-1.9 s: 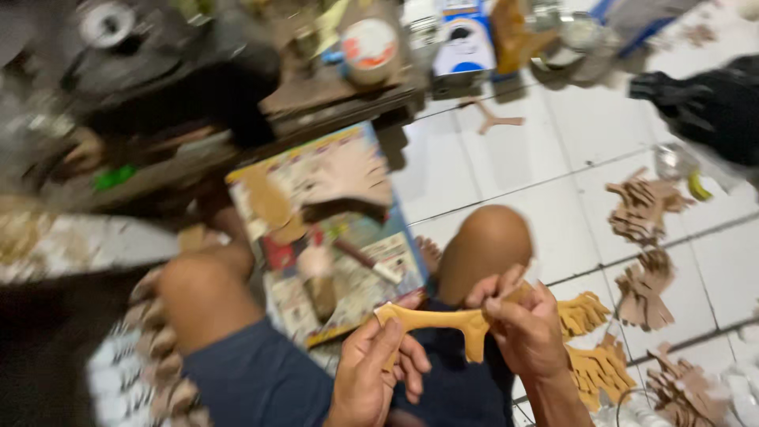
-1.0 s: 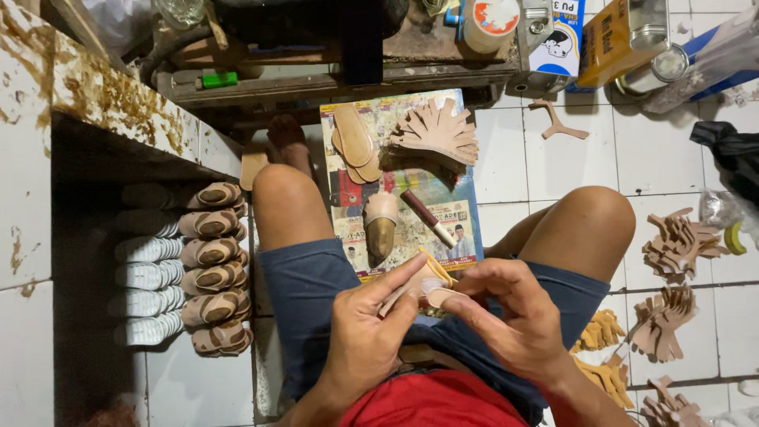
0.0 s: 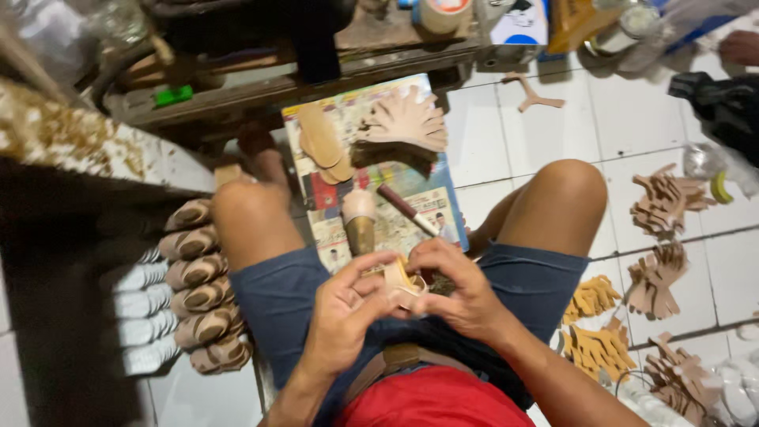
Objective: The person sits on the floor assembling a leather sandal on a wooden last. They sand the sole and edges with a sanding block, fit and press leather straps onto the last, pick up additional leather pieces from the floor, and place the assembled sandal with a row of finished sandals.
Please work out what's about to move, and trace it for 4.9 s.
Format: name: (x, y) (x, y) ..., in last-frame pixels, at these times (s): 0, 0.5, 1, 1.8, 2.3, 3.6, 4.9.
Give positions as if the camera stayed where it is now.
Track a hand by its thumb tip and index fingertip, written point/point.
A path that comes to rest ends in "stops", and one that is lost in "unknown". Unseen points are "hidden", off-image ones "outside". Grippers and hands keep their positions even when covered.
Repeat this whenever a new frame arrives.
beige leather strap with yellow lining: (403, 282) (382, 163) (405, 175) stops
beige leather strap with yellow lining: hidden hidden (516, 209) (534, 160) (424, 261) (397, 272) (403, 278)
left hand: (392, 289)/(394, 248) (410, 182)/(408, 155) (408, 168)/(405, 144) (458, 171)/(464, 147) (409, 263)/(421, 266) (354, 254)/(354, 227) (366, 224)/(334, 193)
right hand: (416, 298)/(417, 263) (627, 198)/(632, 190) (501, 201)/(498, 219) (553, 202)/(543, 197) (483, 252)/(474, 236) (420, 287)/(425, 279) (427, 274)/(422, 261)

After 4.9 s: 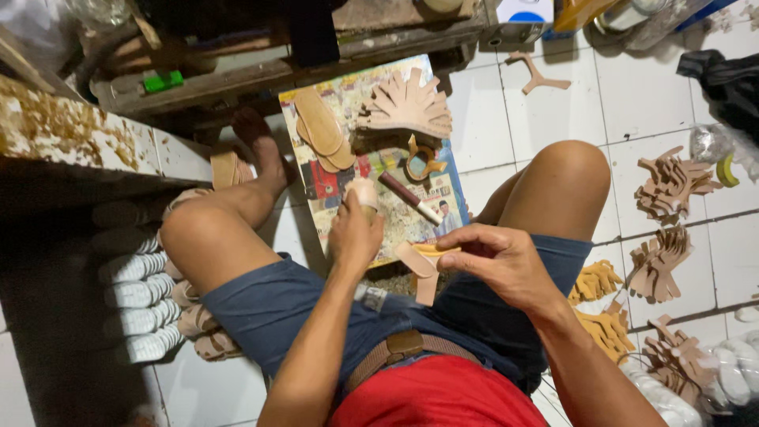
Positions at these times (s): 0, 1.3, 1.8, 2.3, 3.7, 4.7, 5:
beige leather strap with yellow lining: (425, 263) (416, 234) (410, 231) (406, 236) (407, 238) (326, 221) (273, 236)
wooden last with beige leather sandal: (361, 202) (400, 218) (395, 220) (378, 236) (378, 239) (352, 197) (299, 237)
left hand: (381, 209)/(347, 177) (398, 226)/(382, 195) (376, 230)/(373, 205) (395, 269)/(374, 225) (396, 276)/(370, 229) (340, 246)/(327, 221) (293, 258)/(286, 242)
right hand: (450, 260)/(443, 246) (424, 259)/(438, 218) (422, 253)/(434, 215) (411, 279)/(421, 243) (417, 273)/(425, 236) (393, 240)/(401, 206) (292, 255)/(281, 234)

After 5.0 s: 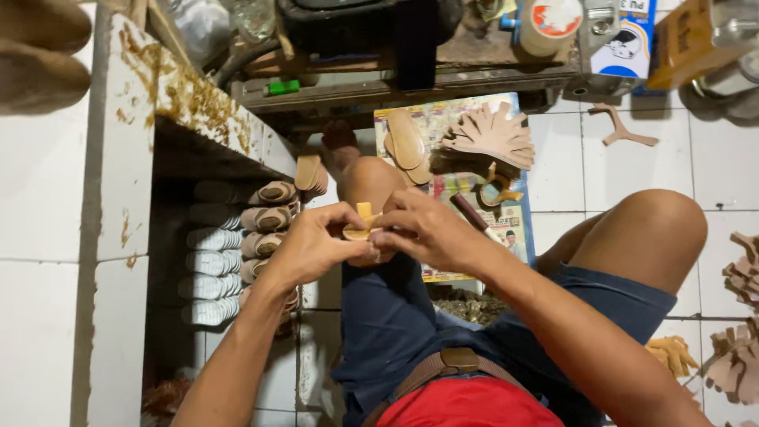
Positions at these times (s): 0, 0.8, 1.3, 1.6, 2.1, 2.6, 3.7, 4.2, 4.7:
beige leather strap with yellow lining: (363, 222) (362, 223) (371, 238) (382, 262) (379, 272) (377, 269) (397, 269) (401, 291) (361, 251)
wooden last with beige leather sandal: (372, 235) (367, 242) (375, 240) (385, 265) (391, 276) (400, 263) (404, 240) (413, 250) (375, 253)
left hand: (376, 246)/(371, 231) (372, 236)/(371, 227) (375, 260)/(365, 243) (379, 290)/(370, 265) (375, 302)/(361, 293) (380, 296)/(364, 286) (362, 280)/(410, 267) (371, 286)/(363, 279) (364, 275)/(346, 268)
right hand: (378, 242)/(371, 222) (365, 233)/(371, 222) (374, 251)/(371, 211) (379, 286)/(380, 230) (386, 261)/(376, 241) (392, 246)/(376, 210) (380, 203)/(383, 211) (407, 252)/(397, 211) (363, 238)/(353, 222)

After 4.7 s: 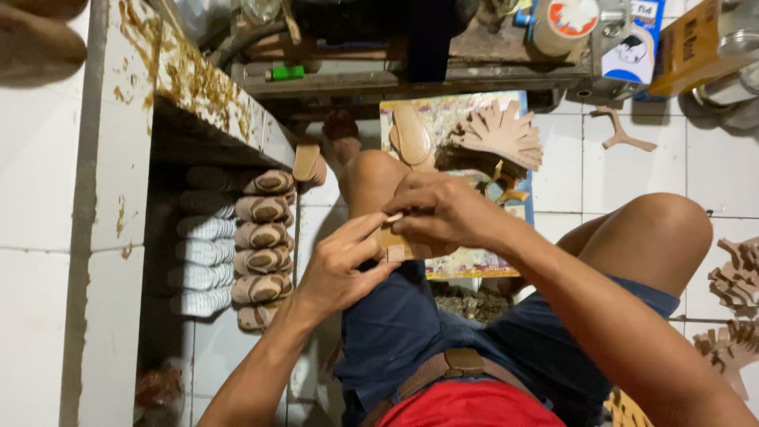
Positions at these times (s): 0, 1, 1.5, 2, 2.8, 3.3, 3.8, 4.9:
beige leather strap with yellow lining: (393, 240) (391, 234) (391, 242) (401, 242) (420, 253) (460, 300) (459, 322) (473, 402)
wooden last with beige leather sandal: (407, 242) (399, 236) (397, 245) (409, 242) (427, 232) (457, 269) (463, 294) (486, 376)
left hand: (394, 264)/(376, 256) (392, 260)/(373, 250) (396, 264)/(381, 253) (399, 271)/(395, 232) (425, 279)/(414, 220) (441, 272)/(452, 236) (452, 294)/(465, 270) (481, 351)/(489, 347)
right hand: (397, 227)/(386, 210) (404, 230)/(386, 215) (420, 259)/(395, 237) (409, 245)/(401, 207) (445, 265)/(447, 217) (487, 278)/(473, 236) (507, 298)/(492, 255) (510, 359)/(485, 327)

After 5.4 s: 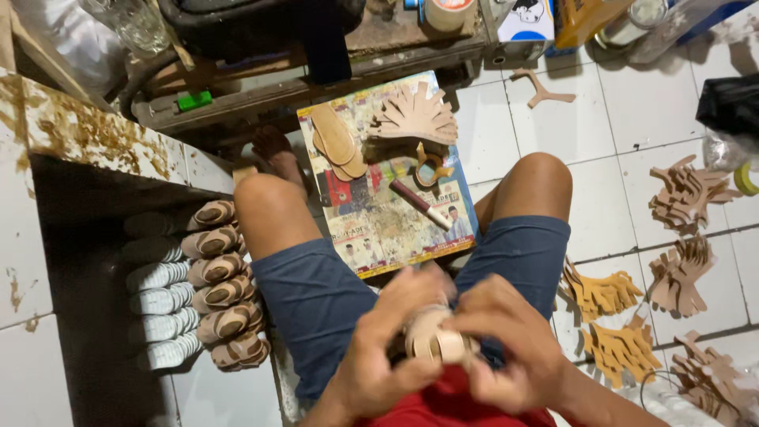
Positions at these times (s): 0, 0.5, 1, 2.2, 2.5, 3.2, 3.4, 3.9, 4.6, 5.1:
beige leather strap with yellow lining: (405, 298) (383, 236) (361, 239) (375, 209) (360, 219) (377, 249) (367, 234) (379, 239) (375, 233) (392, 231)
wooden last with beige leather sandal: (434, 332) (390, 252) (374, 256) (379, 215) (369, 239) (380, 264) (373, 248) (386, 254) (373, 248) (386, 250)
left hand: (422, 342)/(421, 295) (343, 222)/(398, 208) (360, 241)/(366, 215) (394, 214)/(344, 171) (319, 189)/(366, 172) (351, 215)/(375, 202) (342, 203)/(365, 196) (372, 236)/(361, 196) (373, 245)/(356, 195) (374, 247)/(365, 194)
right hand: (466, 356)/(452, 324) (453, 289)/(452, 256) (432, 273)/(419, 252) (420, 197)/(393, 194) (428, 222)/(416, 187) (410, 255)/(417, 245) (415, 269)/(421, 252) (411, 257)/(420, 239) (399, 264)/(405, 211) (405, 251)/(404, 219)

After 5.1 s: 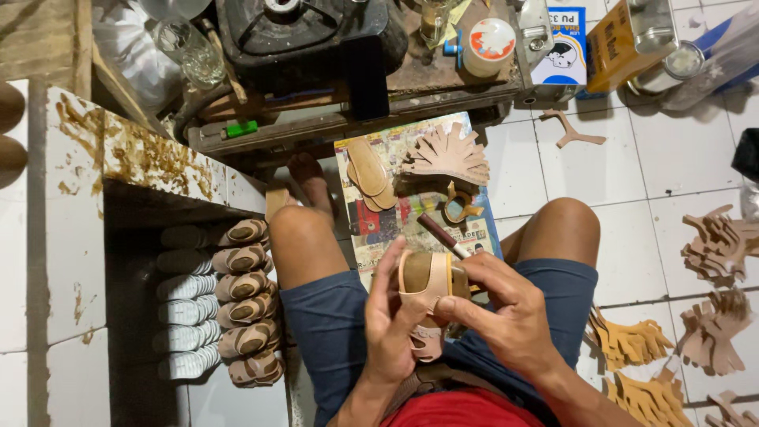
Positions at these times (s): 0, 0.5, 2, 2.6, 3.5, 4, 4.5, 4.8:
beige leather strap with yellow lining: (434, 285) (430, 294) (404, 344) (410, 356) (406, 349) (413, 390) (416, 378) (426, 379)
wooden last with beige leather sandal: (427, 302) (422, 310) (403, 349) (413, 363) (408, 359) (412, 393) (418, 384) (426, 390)
left hand: (418, 301)/(408, 244) (410, 315)/(423, 266) (360, 306)/(397, 264) (376, 317)/(413, 277) (372, 321)/(401, 296) (379, 345)/(413, 306) (382, 340)/(425, 316) (397, 341)/(443, 336)
right hand: (446, 306)/(447, 274) (441, 317)/(445, 284) (443, 322)/(438, 321) (442, 322)/(443, 295) (443, 354)/(454, 343) (453, 368)/(464, 341) (444, 329)/(431, 293) (436, 316)/(413, 315)

